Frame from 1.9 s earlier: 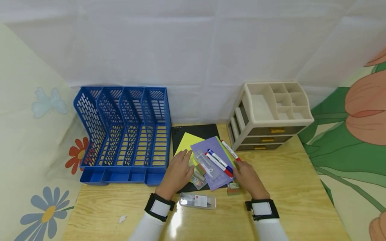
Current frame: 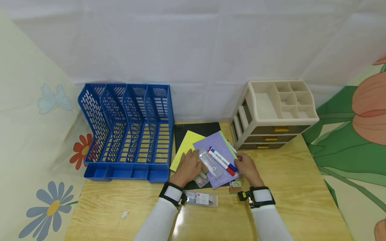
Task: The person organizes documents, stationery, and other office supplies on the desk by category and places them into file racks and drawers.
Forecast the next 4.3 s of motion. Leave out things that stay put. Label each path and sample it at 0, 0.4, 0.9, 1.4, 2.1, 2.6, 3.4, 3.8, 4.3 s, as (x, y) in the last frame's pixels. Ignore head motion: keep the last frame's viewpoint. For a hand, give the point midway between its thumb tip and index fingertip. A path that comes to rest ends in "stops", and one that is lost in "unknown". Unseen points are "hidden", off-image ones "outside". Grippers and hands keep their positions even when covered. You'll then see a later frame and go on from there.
purple notebook: (217, 159) (217, 156) (221, 149) (218, 138) (203, 141) (197, 143) (185, 143) (175, 140) (157, 135)
left hand: (208, 156) (207, 153) (207, 152) (207, 144) (198, 135) (197, 137) (187, 140) (177, 140) (159, 135)
right hand: (243, 157) (243, 152) (244, 146) (239, 142) (224, 152) (210, 164) (220, 162) (226, 162) (232, 163)

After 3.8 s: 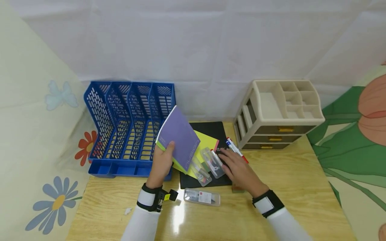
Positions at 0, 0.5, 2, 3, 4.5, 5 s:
purple notebook: (179, 138) (161, 133) (159, 117) (168, 112) (170, 122) (170, 122)
left hand: (181, 138) (163, 133) (164, 118) (175, 114) (175, 126) (189, 143)
right hand: (230, 162) (235, 162) (227, 161) (221, 163) (225, 152) (227, 149)

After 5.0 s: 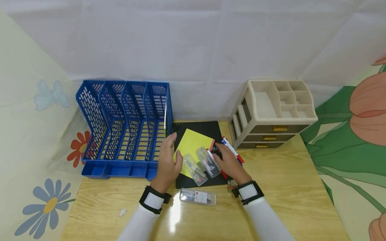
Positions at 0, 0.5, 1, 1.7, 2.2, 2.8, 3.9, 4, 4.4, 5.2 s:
yellow notebook: (191, 151) (194, 151) (194, 150) (193, 150) (194, 148) (195, 146) (198, 137) (199, 137) (205, 135) (193, 138)
left hand: (185, 143) (192, 141) (189, 143) (188, 151) (188, 148) (192, 142) (191, 138) (192, 139) (193, 138) (195, 131)
right hand: (222, 149) (223, 149) (219, 147) (220, 146) (221, 146) (224, 143) (218, 148) (221, 148) (227, 147) (214, 155)

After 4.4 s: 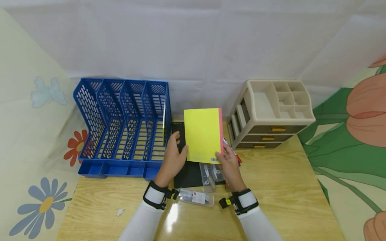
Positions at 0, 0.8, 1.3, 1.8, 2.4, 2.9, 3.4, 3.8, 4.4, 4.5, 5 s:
yellow notebook: (203, 135) (192, 137) (182, 138) (181, 139) (169, 138) (154, 142) (137, 144) (135, 135) (144, 123) (145, 122) (153, 116)
left hand: (191, 138) (193, 130) (190, 138) (187, 142) (173, 147) (158, 148) (140, 146) (142, 140) (152, 127) (152, 124) (159, 119)
right hand: (225, 146) (213, 155) (202, 163) (210, 164) (227, 162) (236, 160) (239, 163) (239, 163) (232, 163) (231, 164) (224, 165)

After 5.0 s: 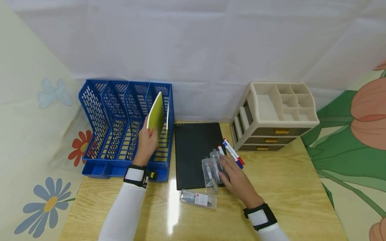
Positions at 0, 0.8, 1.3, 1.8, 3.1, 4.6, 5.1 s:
yellow notebook: (156, 117) (162, 114) (164, 115) (164, 119) stops
left hand: (162, 120) (168, 117) (170, 117) (170, 124) (190, 157) (189, 162) (190, 157)
right hand: (227, 167) (225, 167) (225, 168) (225, 168) (214, 164) (235, 159) (234, 163)

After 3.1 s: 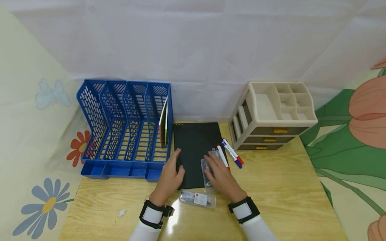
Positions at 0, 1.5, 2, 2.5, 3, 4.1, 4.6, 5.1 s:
black folder: (198, 155) (199, 154) (199, 152) (198, 152) (195, 149) (198, 141) (204, 145) (201, 151)
left hand: (189, 157) (188, 162) (189, 157) (192, 157) (189, 153) (183, 149) (186, 155) (184, 142)
right hand: (213, 164) (234, 159) (233, 162) (235, 159) (237, 159) (236, 147) (237, 152) (236, 161)

